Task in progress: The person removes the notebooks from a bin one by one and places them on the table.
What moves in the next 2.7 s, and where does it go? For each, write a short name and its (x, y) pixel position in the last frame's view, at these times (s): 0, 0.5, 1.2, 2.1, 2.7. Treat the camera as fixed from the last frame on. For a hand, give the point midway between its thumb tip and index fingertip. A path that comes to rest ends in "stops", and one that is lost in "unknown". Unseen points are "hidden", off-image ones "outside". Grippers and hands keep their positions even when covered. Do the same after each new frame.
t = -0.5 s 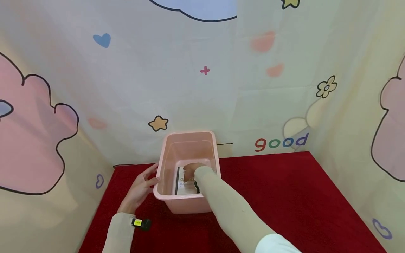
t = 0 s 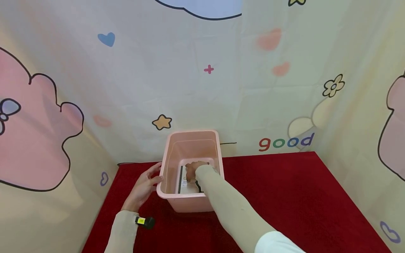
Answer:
white Gambit notebook: (193, 181) (193, 179) (192, 178) (187, 173) (187, 155)
right hand: (190, 170) (190, 161) (188, 158) (182, 149) (186, 129)

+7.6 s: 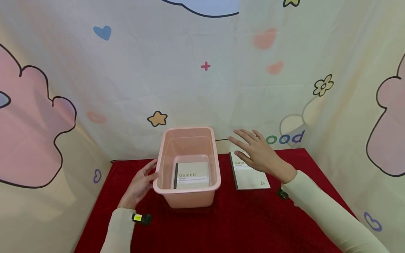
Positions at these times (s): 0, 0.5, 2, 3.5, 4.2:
right hand: (232, 144) (215, 137) (181, 137) (186, 168) (185, 157)

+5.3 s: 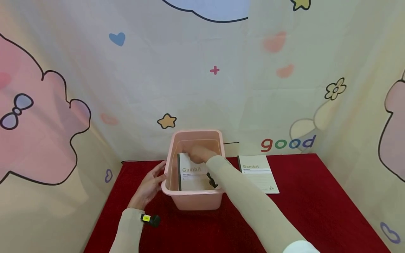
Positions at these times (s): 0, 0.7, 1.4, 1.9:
white Gambit notebook: (194, 174) (194, 160) (201, 142) (229, 121)
right hand: (190, 155) (190, 138) (203, 121) (242, 98)

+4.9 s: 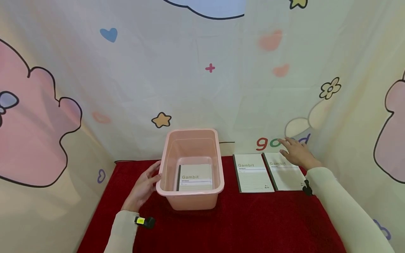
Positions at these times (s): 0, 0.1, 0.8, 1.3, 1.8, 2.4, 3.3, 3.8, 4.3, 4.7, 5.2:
right hand: (276, 144) (276, 143) (271, 142) (255, 140) (230, 138) (199, 133) (184, 134) (189, 144) (190, 152) (191, 159) (189, 164)

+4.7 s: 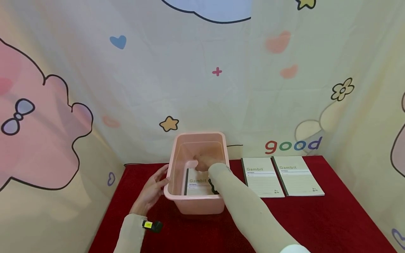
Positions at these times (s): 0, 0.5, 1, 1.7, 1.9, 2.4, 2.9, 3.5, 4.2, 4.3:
white Gambit notebook: (201, 183) (201, 183) (201, 183) (200, 180) (199, 180) (197, 181) (199, 181) (197, 174) (206, 137) (214, 130)
right hand: (198, 163) (196, 167) (200, 174) (200, 164) (197, 162) (193, 159) (195, 160) (191, 149) (213, 111) (221, 106)

